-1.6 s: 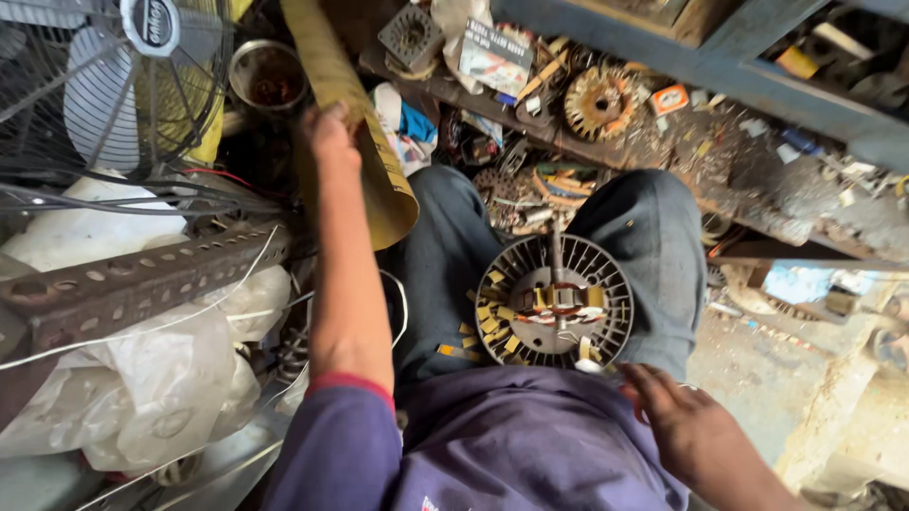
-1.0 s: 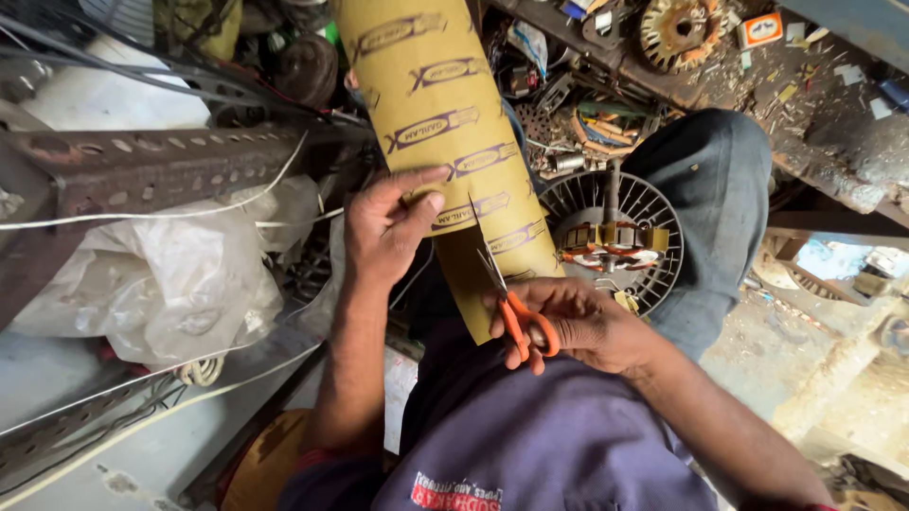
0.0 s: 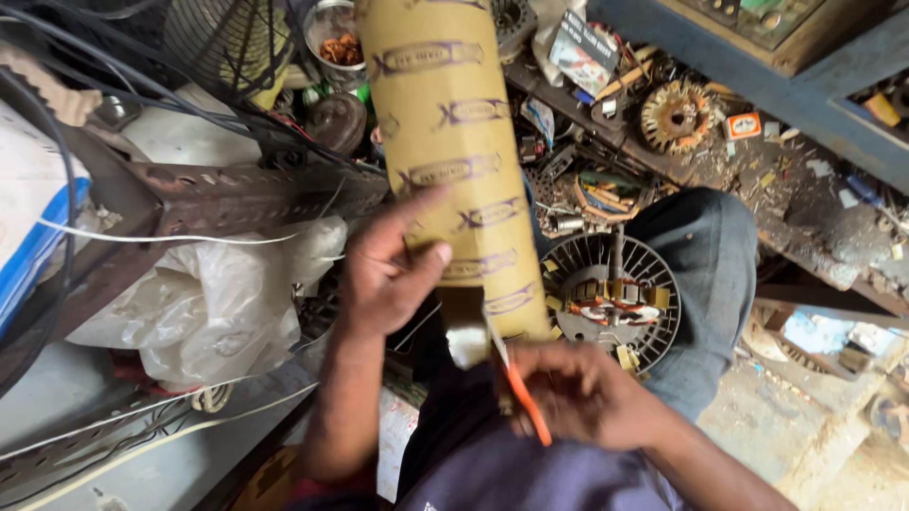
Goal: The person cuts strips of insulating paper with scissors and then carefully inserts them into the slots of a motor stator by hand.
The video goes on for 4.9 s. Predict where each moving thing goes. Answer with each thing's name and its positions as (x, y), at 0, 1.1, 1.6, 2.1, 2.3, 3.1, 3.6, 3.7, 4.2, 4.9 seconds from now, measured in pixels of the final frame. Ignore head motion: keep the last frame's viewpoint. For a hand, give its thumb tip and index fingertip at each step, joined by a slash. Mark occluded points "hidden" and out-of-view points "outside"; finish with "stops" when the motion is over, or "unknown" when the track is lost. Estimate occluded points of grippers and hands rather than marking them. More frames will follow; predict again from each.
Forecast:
roll of yellow insulating paper: (447, 135) (530, 185) (523, 193) (527, 189) (537, 190) (580, 174) (591, 177) (587, 167) (551, 174) (537, 189)
orange-handled scissors: (514, 380) (472, 328) (459, 303) (459, 308) (459, 301) (464, 285) (464, 298) (462, 297) (479, 317) (475, 314)
left hand: (446, 248)/(444, 186) (409, 251)/(396, 217) (413, 245)/(393, 223) (415, 248)/(390, 216) (424, 253)/(400, 216) (438, 260)/(424, 214) (446, 258)/(443, 230) (451, 255)/(453, 245) (413, 247)/(412, 228) (414, 258)/(421, 238)
right hand: (532, 408)/(504, 363) (496, 345)/(458, 317) (478, 331)/(445, 296) (472, 331)/(442, 293) (472, 326)/(444, 287) (471, 316)/(447, 274) (471, 321)/(447, 277) (471, 321)/(447, 276) (505, 342)/(464, 309) (508, 333)/(461, 310)

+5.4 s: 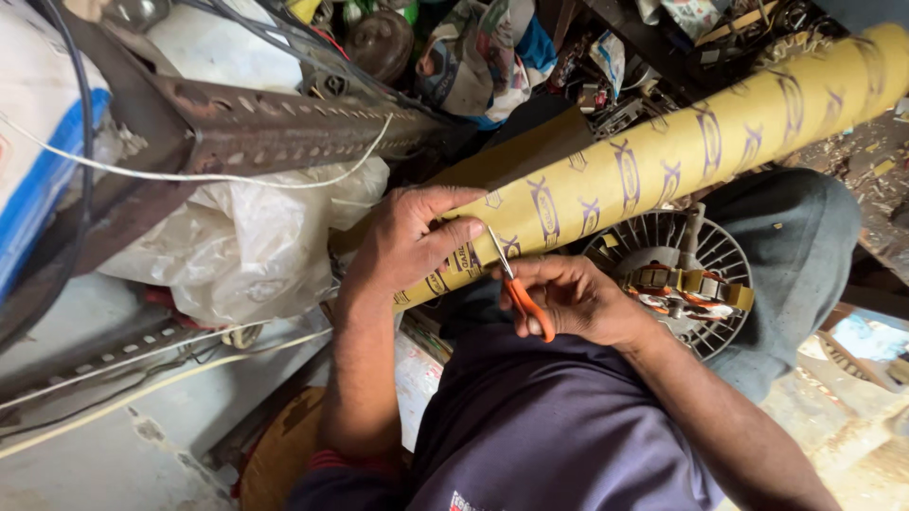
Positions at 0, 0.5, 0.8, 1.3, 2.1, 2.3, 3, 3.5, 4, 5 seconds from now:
roll of yellow insulating paper: (646, 170) (691, 171) (726, 184) (784, 163) (596, 78) (594, 90) (675, 88) (548, 111) stops
orange-handled scissors: (517, 290) (521, 281) (524, 282) (515, 263) (680, 386) (735, 404) (743, 425) stops
motor stator with shaft: (685, 288) (685, 288) (685, 288) (685, 288) (685, 288) (685, 288) (649, 277) (663, 268) (617, 253) (659, 296)
yellow insulating paper strip: hidden hidden hidden (455, 270) (443, 111) (441, 73) hidden hidden hidden (680, 338)
left hand: (478, 222)/(487, 196) (491, 232)/(506, 195) (500, 244)/(520, 204) (482, 250)/(496, 175) (477, 108)/(489, 58) (451, 75)/(458, 31) (604, 101)/(620, 84) (545, 140)/(543, 134) (556, 276)/(572, 271) (655, 320)/(668, 310)
right hand: (532, 320)/(499, 271) (527, 314)/(504, 264) (528, 313)/(506, 264) (514, 295)/(497, 245) (675, 415)/(660, 390) (694, 383)/(714, 347) (707, 317)/(702, 288) (728, 353)/(753, 301) (667, 376)/(689, 345) (702, 329)/(724, 299)

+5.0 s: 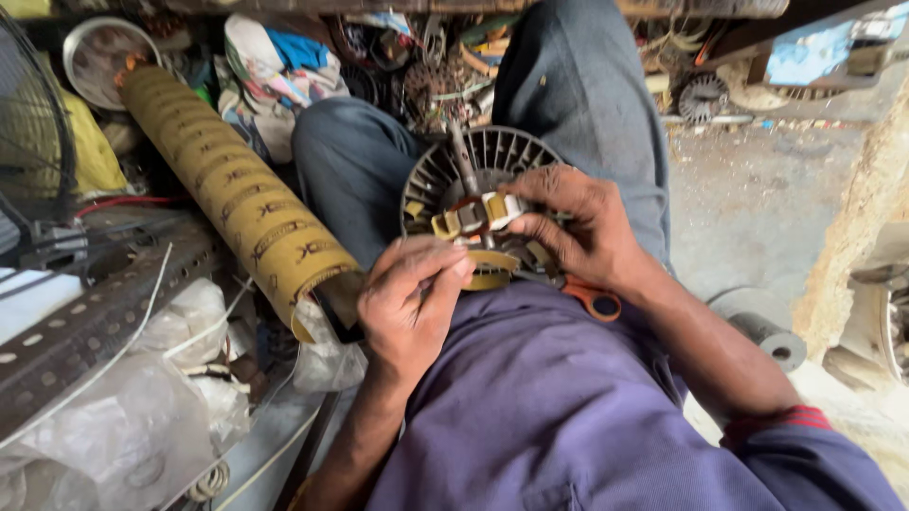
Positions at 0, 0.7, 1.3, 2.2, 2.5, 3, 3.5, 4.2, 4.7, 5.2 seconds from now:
motor stator with shaft: (480, 216) (469, 209) (467, 207) (476, 208) (482, 204) (503, 200) (508, 200) (519, 197) (512, 206) (484, 220)
yellow insulating paper strip: (490, 258) (487, 239) (481, 223) (482, 213) (477, 205) (494, 199) (498, 200) hidden hidden hidden
left hand: (460, 260)/(455, 248) (454, 249)/(443, 241) (483, 241)/(441, 201) (478, 228)/(456, 207) (476, 222)/(428, 180) (480, 186)/(502, 148) (493, 186)/(520, 164) (489, 216)/(480, 215) (507, 212)/(513, 191) (483, 236)/(492, 205)
right hand: (512, 227)/(507, 186) (517, 248)/(523, 214) (501, 246)/(504, 218) (499, 237)/(515, 199) (489, 220)/(510, 149) (495, 226)/(515, 135) (497, 231)/(510, 138) (506, 230)/(510, 148) (501, 228)/(512, 147) (505, 244)/(508, 210)

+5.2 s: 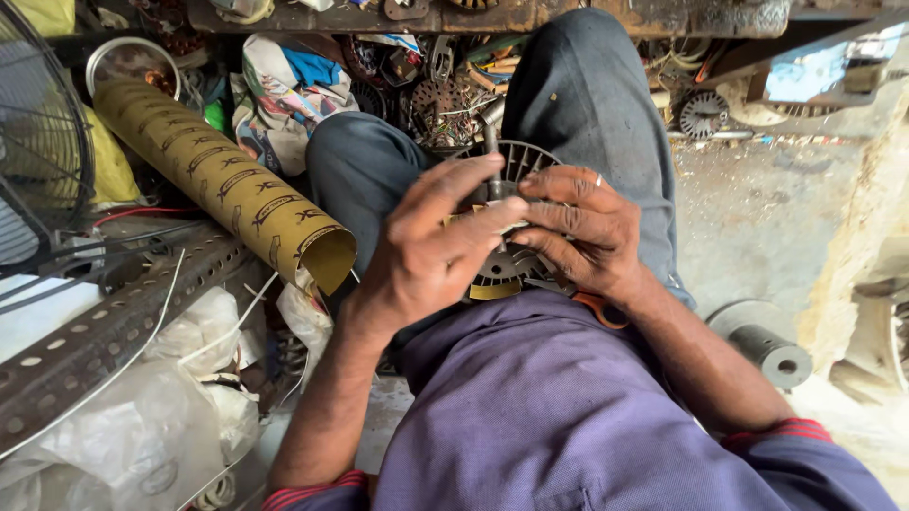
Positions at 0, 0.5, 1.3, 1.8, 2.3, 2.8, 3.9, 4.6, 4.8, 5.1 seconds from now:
motor stator with shaft: (497, 216) (509, 198) (493, 215) (493, 215) (493, 215) (499, 209) (516, 241) (494, 192) (497, 179) (487, 219)
yellow insulating paper strip: hidden (509, 197) (474, 211) stops
yellow insulating paper strip: (496, 290) (496, 290) (521, 263) (527, 251) (527, 237) (534, 231) hidden hidden hidden hidden
left hand: (497, 230)/(508, 198) (503, 213)/(503, 197) (506, 294)/(508, 276) (500, 253)/(491, 239) (531, 248)/(521, 224) (524, 233)/(520, 213) (543, 199)/(531, 200) (543, 267)/(538, 258) (556, 251)/(551, 238) (458, 168)/(469, 139)
right hand: (518, 240)/(521, 205) (527, 217)/(529, 185) (548, 283)/(538, 261) (556, 252)/(552, 240) (543, 249)/(544, 223) (542, 248)/(565, 196) (530, 232)/(544, 168) (542, 246)/(540, 166) (540, 242)/(544, 166) (534, 236)/(541, 201)

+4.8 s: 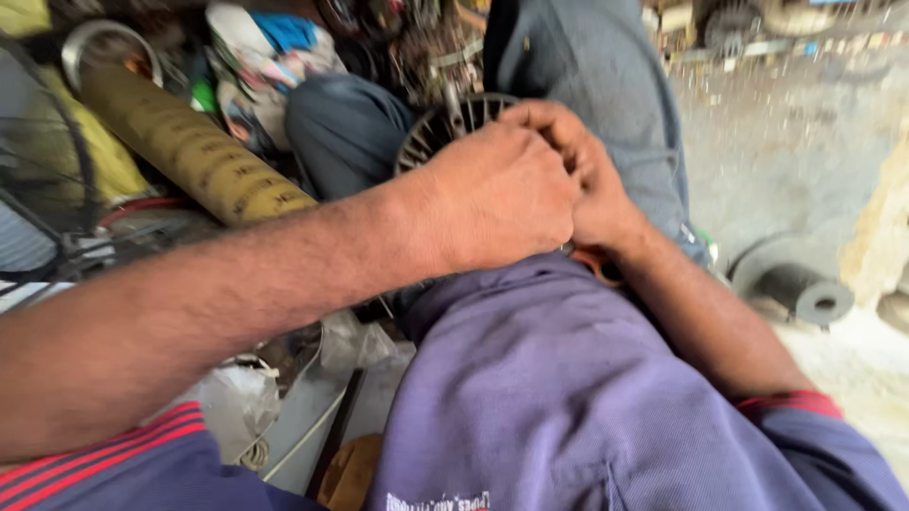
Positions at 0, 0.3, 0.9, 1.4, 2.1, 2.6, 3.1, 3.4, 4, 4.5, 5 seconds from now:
motor stator with shaft: (466, 142) (462, 187) (463, 173) (469, 202) (464, 199) (454, 176) (467, 183) (454, 175) (451, 183) (452, 192) (440, 191)
left hand: (530, 214)/(525, 200) (396, 141)/(399, 108) (449, 186)/(440, 170) (469, 250)/(470, 227) (440, 217)/(399, 171) (450, 194)/(428, 181) (458, 194)/(444, 178) (395, 223)/(361, 198) (441, 206)/(411, 212) (447, 212)/(385, 162) (449, 216)/(412, 178)
right hand: (514, 205)/(512, 121) (510, 199)/(510, 161) (491, 177)/(487, 148) (507, 226)/(514, 198) (499, 204)/(505, 172) (487, 180)/(478, 153) (501, 172)/(496, 157) (498, 134)/(481, 113) (433, 160)/(422, 163) (440, 120)/(434, 112) (477, 152)/(436, 100)

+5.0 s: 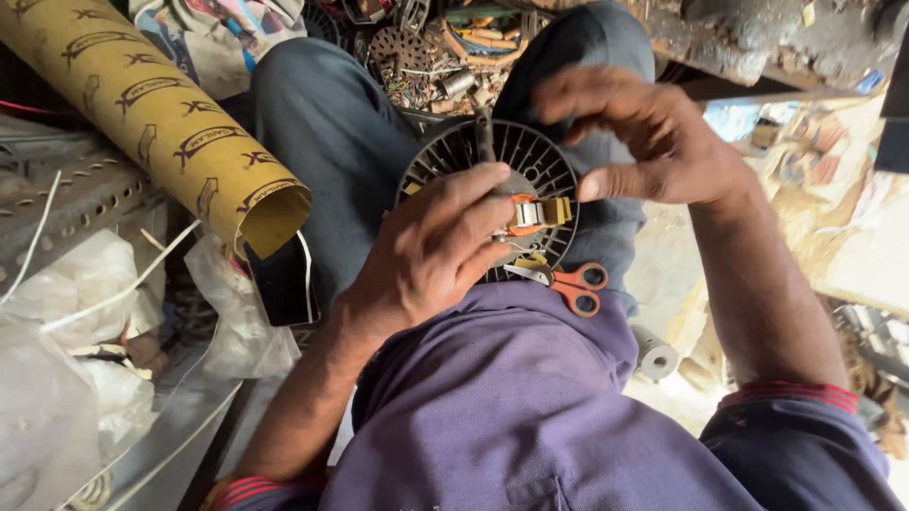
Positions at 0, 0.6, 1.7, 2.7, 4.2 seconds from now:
motor stator with shaft: (514, 214) (549, 224) (553, 242) stops
left hand: (512, 243)/(512, 194) (524, 245)/(531, 219) (550, 193)/(533, 173) (569, 287)/(565, 283) (561, 189)/(550, 171)
right hand: (568, 188)/(545, 120) (559, 208)/(507, 173) (577, 178)/(579, 165) (573, 202)/(555, 178) (595, 240)/(577, 219)

